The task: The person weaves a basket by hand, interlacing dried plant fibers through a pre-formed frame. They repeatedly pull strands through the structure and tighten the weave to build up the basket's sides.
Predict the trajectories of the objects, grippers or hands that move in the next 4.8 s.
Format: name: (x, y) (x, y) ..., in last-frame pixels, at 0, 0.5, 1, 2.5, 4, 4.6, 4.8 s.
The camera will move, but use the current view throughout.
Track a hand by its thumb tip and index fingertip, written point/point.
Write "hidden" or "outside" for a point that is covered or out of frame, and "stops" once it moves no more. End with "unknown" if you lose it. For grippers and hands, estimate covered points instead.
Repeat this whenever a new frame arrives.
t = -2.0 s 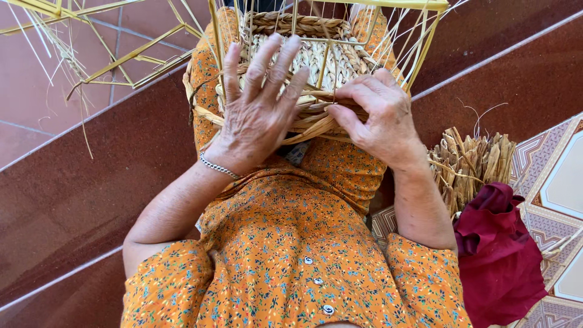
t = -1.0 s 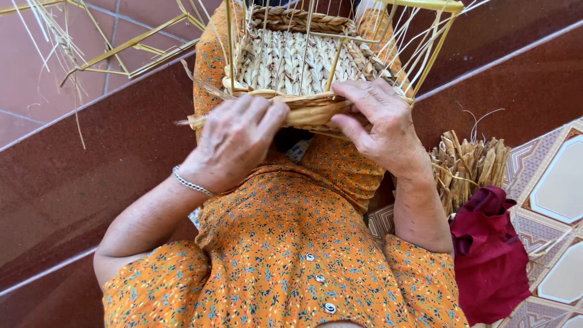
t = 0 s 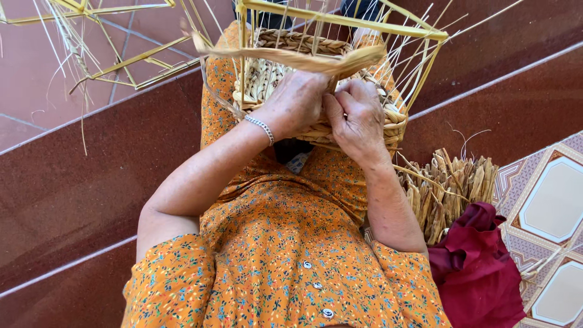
woven basket on wire frame: (314, 82) (315, 82) (316, 84) (318, 88) (320, 89) (322, 93) (325, 107)
dried fiber strand: (414, 174) (414, 174) (414, 174) (414, 174) (414, 174) (414, 174) (388, 170)
left hand: (320, 93)/(328, 77) (299, 120)/(310, 90) (269, 101)/(271, 94) (227, 155)/(217, 131) (296, 122)/(288, 81) (251, 103)/(233, 108) (229, 107)/(224, 93)
right hand: (327, 96)/(334, 100) (342, 93)/(344, 88) (322, 96)/(331, 88) (328, 130)/(328, 120) (317, 115)/(317, 106) (358, 123)/(361, 123) (408, 167)/(411, 164)

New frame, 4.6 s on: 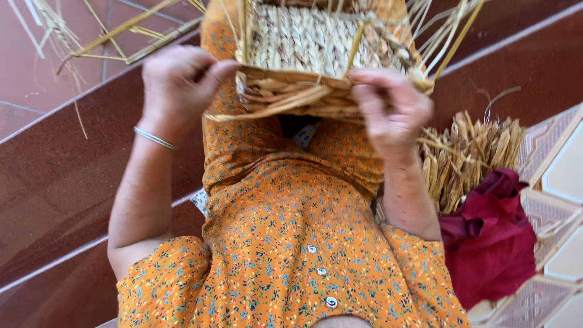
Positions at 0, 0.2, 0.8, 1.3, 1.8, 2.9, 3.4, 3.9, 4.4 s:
woven basket on wire frame: (323, 50) (327, 66) (327, 64) (327, 64) (315, 41) (309, 37) (317, 30) (309, 37) (314, 37)
dried fiber strand: (433, 144) (401, 137) (386, 162) (342, 164) (184, 101) (182, 73) (182, 64) (184, 70) (187, 64)
left hand: (238, 68)/(219, 75) (213, 75)/(205, 59) (336, 186)/(351, 174) (326, 185)/(340, 146) (201, 101)/(189, 96) (290, 98)/(292, 81) (260, 110)/(262, 95) (229, 68)/(232, 50) (286, 156)/(293, 138)
right hand: (364, 84)/(369, 84) (423, 132)/(427, 128) (382, 166)/(387, 159) (331, 181)/(337, 178) (321, 70)/(327, 50) (322, 63)/(331, 56) (316, 62)/(320, 51) (294, 83)/(294, 67) (303, 73)/(301, 65)

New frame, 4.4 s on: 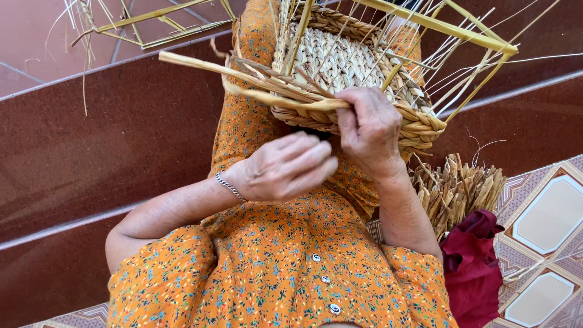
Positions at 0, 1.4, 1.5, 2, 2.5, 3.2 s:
woven basket on wire frame: (351, 73) (350, 75) (349, 75) (355, 74) (346, 101) (336, 104)
dried fiber strand: (241, 75) (302, 102) (301, 101) (287, 90) (279, 111) (279, 111)
dried fiber strand: hidden hidden hidden hidden (464, 194) (451, 209)
left hand: (311, 172)/(324, 157) (291, 105)/(289, 97) (292, 102)/(280, 99) (306, 147)/(300, 118) (281, 145)/(282, 135) (272, 141)/(268, 137)
right hand: (339, 102)/(340, 96) (329, 89)/(337, 96) (330, 88)/(337, 95) (345, 100)/(364, 97) (465, 187)/(466, 186) (449, 196)/(450, 199)

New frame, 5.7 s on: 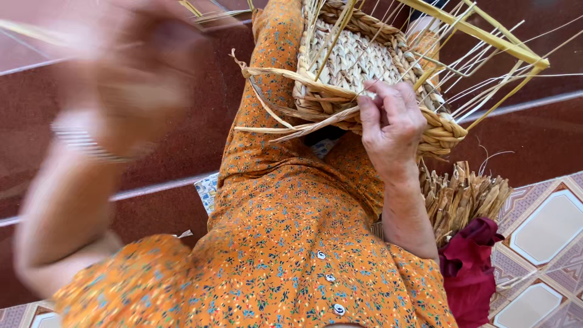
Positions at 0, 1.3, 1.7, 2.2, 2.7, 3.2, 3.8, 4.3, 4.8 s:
woven basket on wire frame: (373, 75) (372, 71) (376, 68) (374, 67) (385, 67) (380, 69) (377, 68) (375, 68) (371, 64)
dried fiber strand: hidden (298, 116) (281, 48) (259, 56) (353, 47) (294, 22) (232, 84) (309, 103) hidden
right hand: (363, 97)/(371, 86) (351, 100)/(349, 85) (349, 92)/(353, 85) (342, 102)/(346, 85) (355, 89)/(357, 80) (351, 81)/(356, 70) (341, 78)/(350, 83) (338, 70)/(343, 65) (328, 92)/(332, 76)

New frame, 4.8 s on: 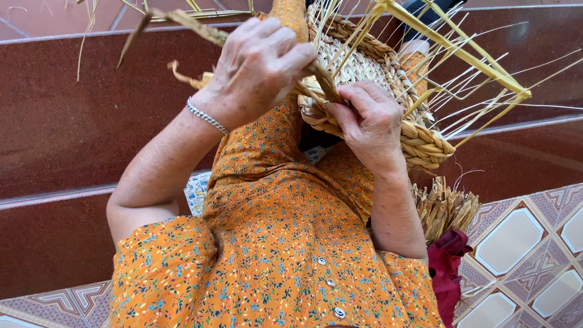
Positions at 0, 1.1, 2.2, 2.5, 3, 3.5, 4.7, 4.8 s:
woven basket on wire frame: (375, 82) (379, 84) (372, 89) (374, 98) (391, 95) (389, 82) (380, 74) (384, 72)
dried fiber strand: hidden (246, 97) (274, 134) (274, 134) (274, 134) (274, 134) hidden hidden
left hand: (300, 71)/(297, 61) (324, 90)/(332, 77) (311, 72)/(313, 54) (258, 64)/(261, 69) outside/(237, 23) outside/(145, 15) (303, 65)/(300, 56) (312, 54)/(311, 44)
right hand: (332, 104)/(337, 89) (345, 88)/(360, 81) (470, 121)/(485, 117) (473, 118)/(454, 113) (515, 85)/(478, 92) (519, 76)/(491, 75) (333, 71)/(344, 61) (330, 73)/(345, 63)

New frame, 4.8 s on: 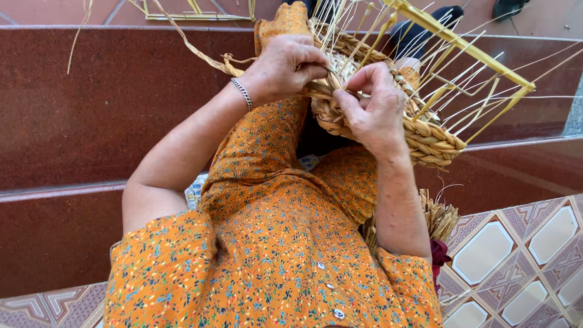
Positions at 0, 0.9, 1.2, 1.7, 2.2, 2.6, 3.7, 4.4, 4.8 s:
woven basket on wire frame: (387, 96) (382, 82) (365, 102) (356, 106) (362, 103) (364, 106) (359, 104) stops
left hand: (324, 74)/(324, 65) (309, 8)/outside (292, 57)/(275, 34) (307, 156)/(312, 142) (430, 138)/(434, 124) (407, 140)/(409, 144) (375, 173)/(404, 149) (402, 139)/(415, 131) (403, 109)/(411, 119)
right hand: (341, 93)/(355, 85) (486, 114)/(507, 112) (436, 138)/(439, 124) (418, 145)/(426, 137) (424, 143)/(424, 136) (421, 141)/(425, 134) (419, 132)/(423, 129) (412, 140)/(411, 135) (413, 135)/(416, 128)

